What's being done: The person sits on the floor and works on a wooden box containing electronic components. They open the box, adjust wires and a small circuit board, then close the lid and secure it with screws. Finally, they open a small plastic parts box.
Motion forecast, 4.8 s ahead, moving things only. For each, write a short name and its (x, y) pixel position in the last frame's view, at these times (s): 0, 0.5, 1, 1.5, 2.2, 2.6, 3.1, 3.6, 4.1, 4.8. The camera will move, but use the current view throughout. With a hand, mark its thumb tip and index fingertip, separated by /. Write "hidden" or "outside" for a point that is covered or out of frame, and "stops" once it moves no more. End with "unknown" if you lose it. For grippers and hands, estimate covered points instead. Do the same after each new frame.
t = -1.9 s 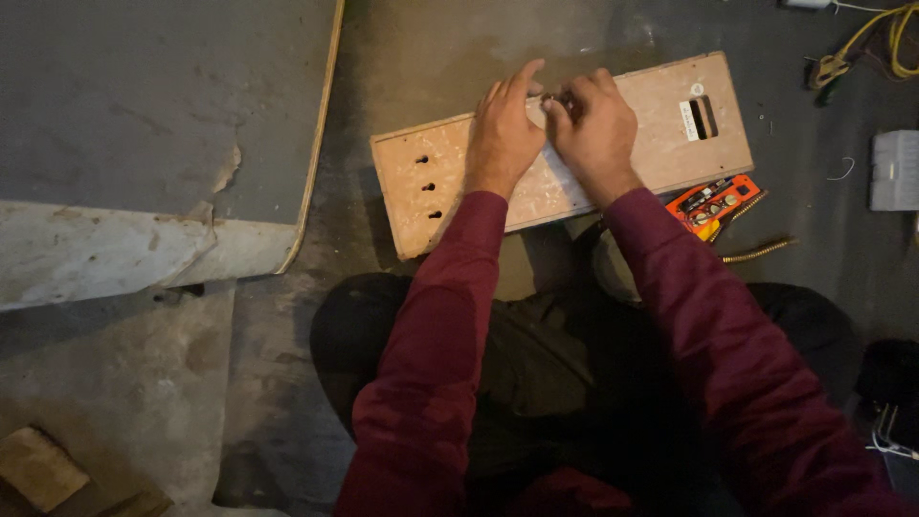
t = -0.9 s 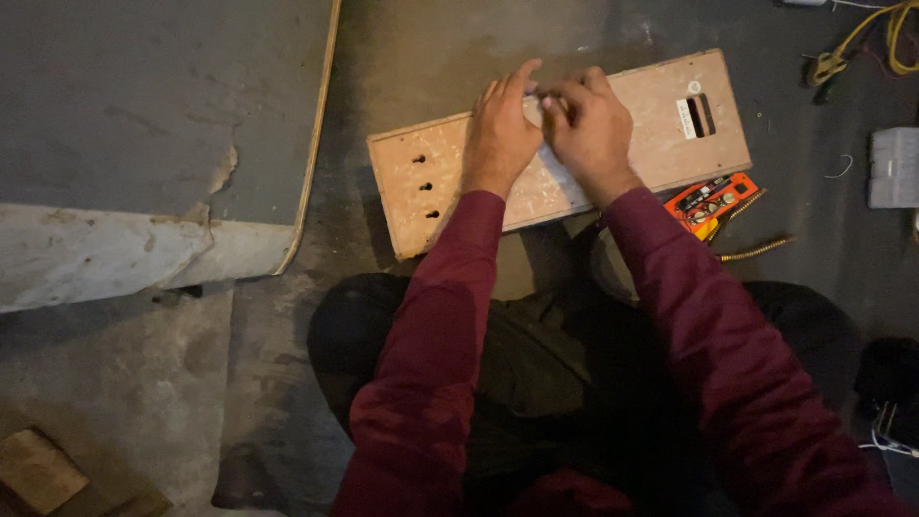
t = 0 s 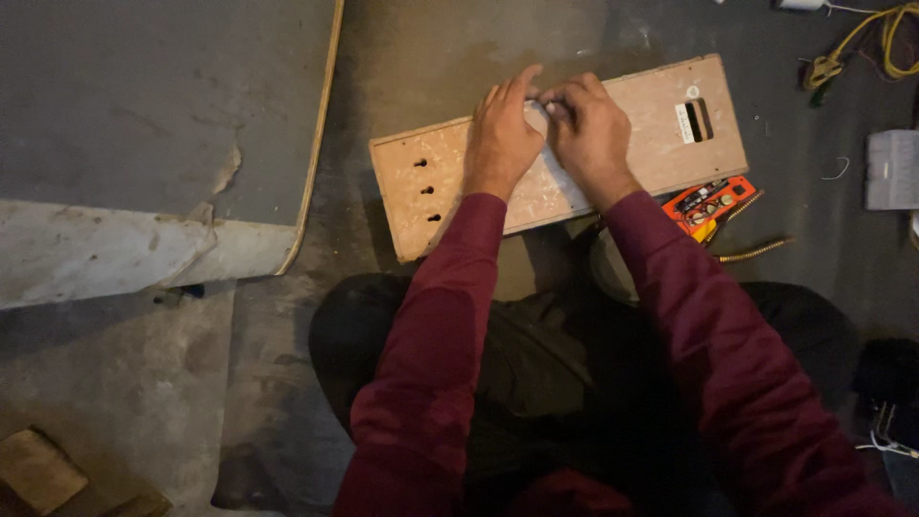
left hand: (525, 119)/(534, 65) (537, 111)/(535, 64) (537, 112)/(537, 64) (537, 110)/(539, 67) (539, 106)/(543, 65) (536, 112)/(544, 65) (535, 108)/(540, 63) (529, 118)/(548, 72) (561, 178)/(576, 152) (576, 180)/(591, 153)
right hand: (551, 106)/(547, 96) (551, 105)/(549, 100) (550, 106)/(556, 98) (548, 110)/(567, 100) (550, 109)/(573, 110) (561, 106)/(555, 98) (546, 107)/(565, 95) (590, 98)/(588, 88) (707, 152)/(714, 155) (710, 169)/(723, 168)

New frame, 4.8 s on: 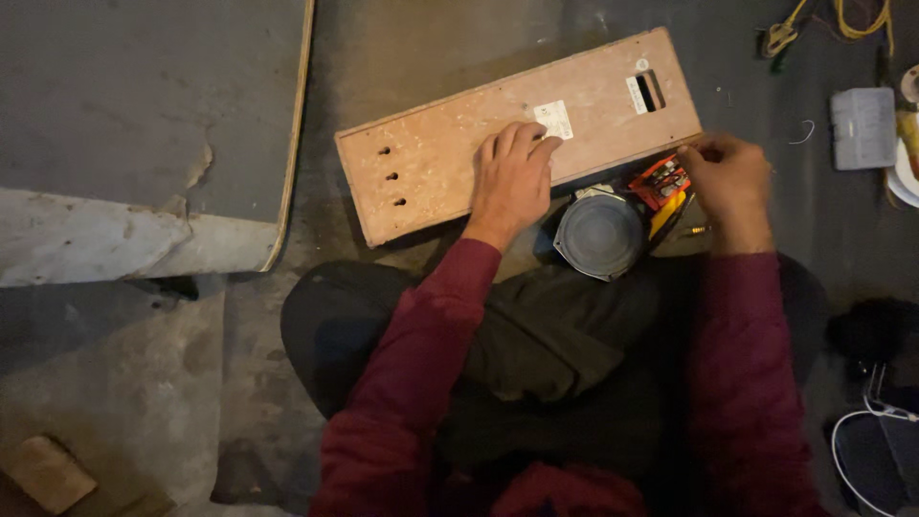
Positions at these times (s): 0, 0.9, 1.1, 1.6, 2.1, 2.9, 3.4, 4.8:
left hand: (547, 169)/(559, 142) (555, 170)/(565, 142) (564, 174)/(567, 144) (585, 195)/(575, 128) (587, 197)/(583, 124) (531, 143)/(510, 95) (540, 144)/(516, 96) (556, 182)/(550, 119)
right hand: (684, 151)/(697, 150) (644, 105)/(657, 98) (633, 106)/(654, 110) (636, 116)/(659, 124) (650, 115)/(669, 116) (646, 111)/(665, 110) (639, 110)/(657, 112) (696, 107)/(706, 112)

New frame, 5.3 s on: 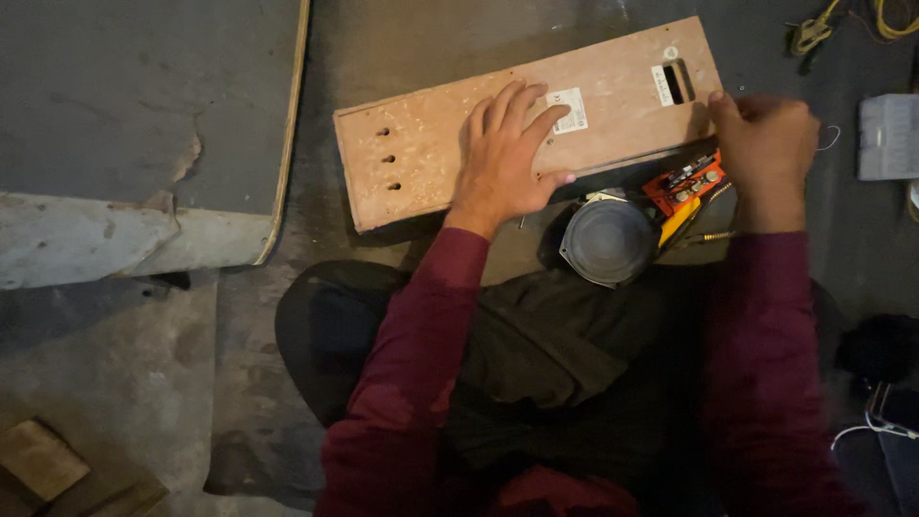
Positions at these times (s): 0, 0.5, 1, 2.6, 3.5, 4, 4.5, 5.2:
wooden lid panel with keyhole slots: (530, 125) (533, 115) (534, 110) (528, 8) (536, 11) (520, 28) (519, 26) (540, 39)
wooden speaker box: (534, 155) (540, 168) (540, 166) (535, 136) stops
orange-handled screwdriver: hidden hidden (600, 143) (616, 155) (609, 147) hidden hidden hidden
small metal transformer with wires: hidden hidden hidden (551, 68) (551, 68) (551, 68) (551, 68) (555, 98)
left hand: (570, 179)/(563, 108) (565, 156)/(554, 108) (568, 156)/(552, 93) (505, 8)/outside outside outside outside outside
right hand: (716, 99)/(735, 105) (604, 152)/(634, 94) (606, 141)/(642, 91) (609, 162)/(618, 155) (583, 157)/(605, 153) (585, 160)/(603, 155) (582, 141)/(601, 139) (543, 118)/(570, 120)

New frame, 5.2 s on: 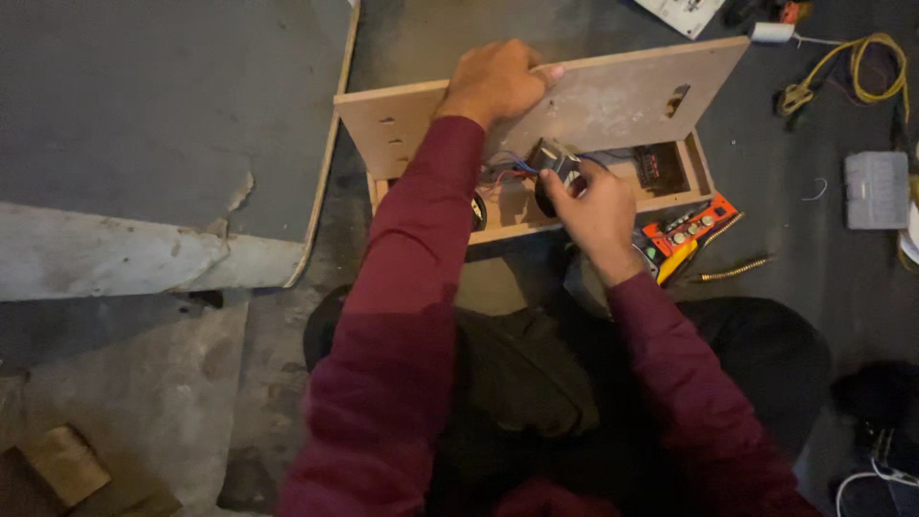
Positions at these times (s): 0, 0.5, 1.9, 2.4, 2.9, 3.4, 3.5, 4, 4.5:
small metal transformer with wires: (554, 159) (560, 155) (548, 132) (559, 130) stops
left hand: (561, 69)/(540, 69) (558, 68)/(530, 77) (548, 109)/(534, 79) (538, 138)/(540, 74) (549, 147)/(536, 85) (550, 147)/(535, 83) (546, 154)/(536, 80) (551, 151)/(543, 69) (539, 134)/(536, 70)
right hand: (544, 176)/(568, 178) (555, 144)/(576, 148) (534, 143)/(563, 125) (541, 145)/(567, 123) (542, 150)/(567, 126) (552, 153)/(564, 120) (553, 148)/(564, 120) (549, 154)/(570, 118) (548, 166)/(575, 125)

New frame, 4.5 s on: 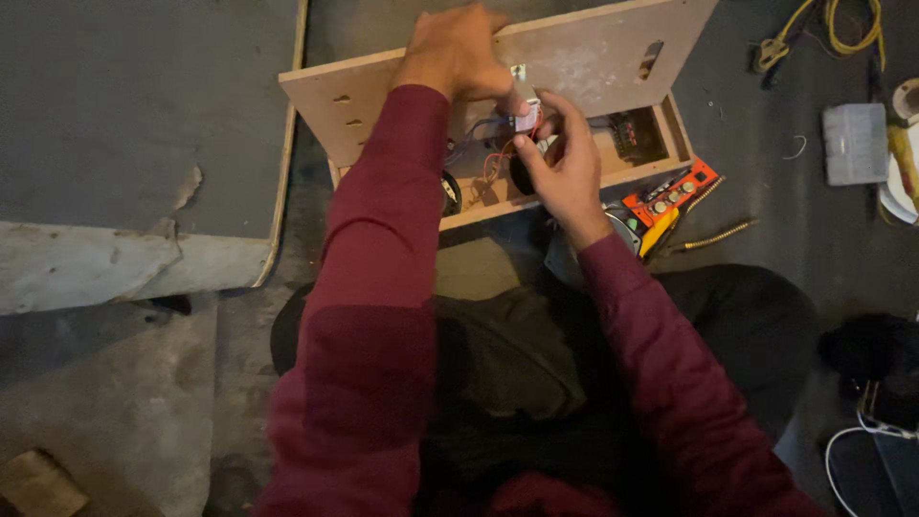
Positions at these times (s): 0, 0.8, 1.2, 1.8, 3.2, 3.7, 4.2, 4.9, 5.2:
orange-handled screwdriver: hidden (555, 158) (562, 177) (469, 258) stops
left hand: (507, 108)/(501, 35) (507, 109)/(496, 39) (509, 107)/(496, 23) (507, 99)/(497, 29) (502, 100)/(488, 23) (504, 101)/(494, 22) (501, 97)/(494, 25) (511, 102)/(500, 13) (516, 103)/(501, 17)
right hand: (519, 142)/(546, 95) (587, 138)/(577, 115) (588, 147)/(579, 115) (540, 194)/(532, 186) (648, 113)/(655, 108) (710, 115)/(728, 114) (727, 100)/(740, 107) (529, 60)/(527, 49) (523, 64)/(524, 57)

